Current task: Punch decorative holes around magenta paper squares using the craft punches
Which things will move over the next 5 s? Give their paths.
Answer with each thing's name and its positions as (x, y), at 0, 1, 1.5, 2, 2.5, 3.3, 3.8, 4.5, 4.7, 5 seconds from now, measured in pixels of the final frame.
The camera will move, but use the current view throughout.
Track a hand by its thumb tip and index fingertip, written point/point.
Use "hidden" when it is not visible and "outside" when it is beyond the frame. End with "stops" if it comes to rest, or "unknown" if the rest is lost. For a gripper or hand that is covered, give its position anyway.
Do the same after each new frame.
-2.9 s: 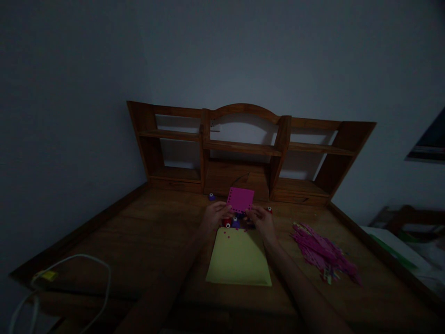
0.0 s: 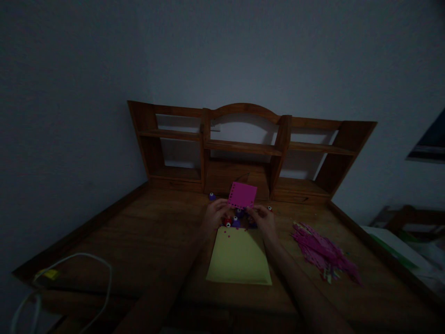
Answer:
magenta paper square: (242, 195) (240, 198) (240, 198) (240, 199) (242, 198) (242, 197) (246, 198) (246, 200) (247, 200) (249, 202)
left hand: (232, 205)/(231, 204) (235, 209)/(234, 206) (235, 211)/(235, 206) (235, 209)/(234, 206) (236, 210)/(236, 210) (240, 216)/(239, 216) (238, 213)/(237, 213) (237, 210)/(236, 213) (237, 210)/(236, 212) (233, 205)/(235, 210)

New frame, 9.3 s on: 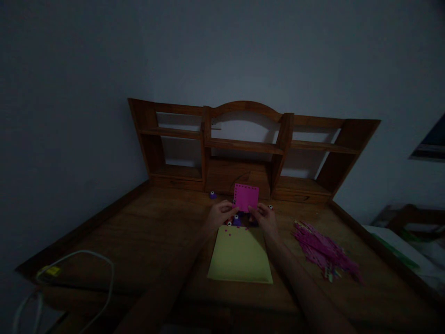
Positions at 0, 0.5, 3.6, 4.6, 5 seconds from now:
magenta paper square: (246, 198) (245, 198) (231, 188) (233, 194) (228, 195)
left hand: (238, 210)/(236, 211) (239, 210)/(237, 210) (229, 199)/(230, 203) (233, 202)/(231, 208) (227, 199)/(229, 207)
right hand: (250, 207)/(251, 209) (249, 207)/(250, 208) (255, 260)/(251, 257) (258, 206)/(258, 207) (249, 218)/(251, 213)

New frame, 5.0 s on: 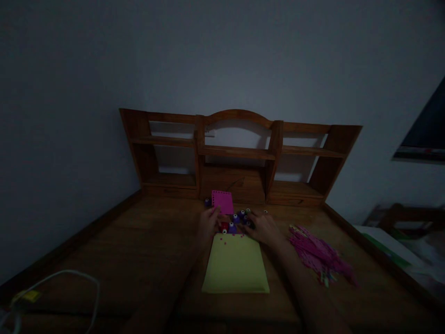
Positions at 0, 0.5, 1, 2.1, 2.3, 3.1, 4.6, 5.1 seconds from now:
magenta paper square: (222, 202) (220, 197) (224, 200) (220, 201) (220, 200) (225, 204) (229, 210) (229, 211)
purple craft punch: (250, 225) (250, 225) (246, 218) (245, 215) (238, 217) (239, 216) (236, 222) (236, 222)
left hand: (222, 207)/(223, 214) (220, 207)/(222, 208) (220, 207)/(222, 210) (220, 204)/(223, 212) (223, 206)/(226, 213) (229, 211)/(224, 219) (233, 217)/(233, 217) (233, 214)/(233, 213)
right hand: (244, 225)/(246, 220) (246, 228)/(247, 222) (244, 222)/(246, 215) (242, 219)/(246, 210) (241, 221)/(240, 215) (239, 220)/(238, 214) (239, 220)/(238, 223) (239, 219)/(238, 223)

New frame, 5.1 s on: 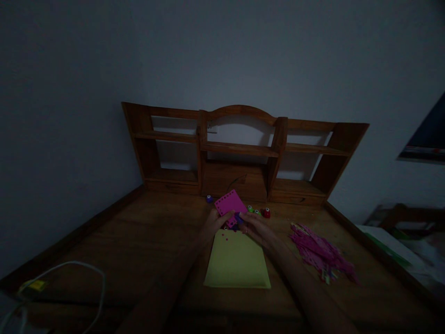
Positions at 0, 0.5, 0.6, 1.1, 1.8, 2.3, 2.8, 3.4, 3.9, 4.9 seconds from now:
magenta paper square: (231, 207) (231, 208) (231, 208) (232, 208) (233, 209) (232, 209) (233, 209) (234, 208) (233, 207) (225, 197)
purple craft punch: (238, 218) (238, 218) (238, 219) (239, 220) (239, 220) (239, 221) (240, 220) (241, 219) (240, 218) (245, 210)
left hand: (235, 210)/(235, 210) (235, 210)/(235, 210) (235, 210)/(235, 209) (236, 214)/(234, 211) (237, 213)/(235, 210) (237, 214)/(236, 210) (237, 214)/(235, 213) (236, 213)/(237, 218) (236, 213)/(234, 218) (227, 203)/(228, 215)
right hand: (241, 215)/(240, 220) (241, 216)/(240, 220) (241, 216)/(239, 220) (240, 217)/(238, 220) (241, 215)/(238, 221) (240, 217)/(240, 224) (240, 216)/(239, 222) (241, 214)/(240, 218) (241, 213)/(238, 221) (245, 208)/(241, 209)

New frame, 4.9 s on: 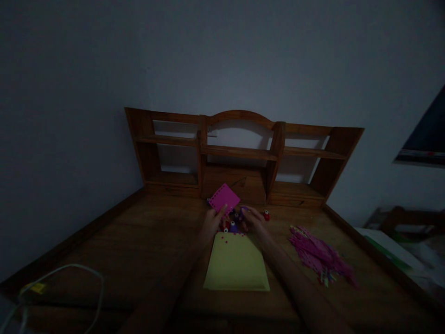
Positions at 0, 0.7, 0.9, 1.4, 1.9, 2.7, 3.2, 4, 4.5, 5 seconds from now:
purple craft punch: (244, 212) (249, 212) (254, 208) (262, 204) (254, 212) (240, 224) stops
right hand: (245, 211)/(240, 212) (244, 214)/(248, 206) (250, 210)/(257, 203) (260, 205)/(267, 201) unknown

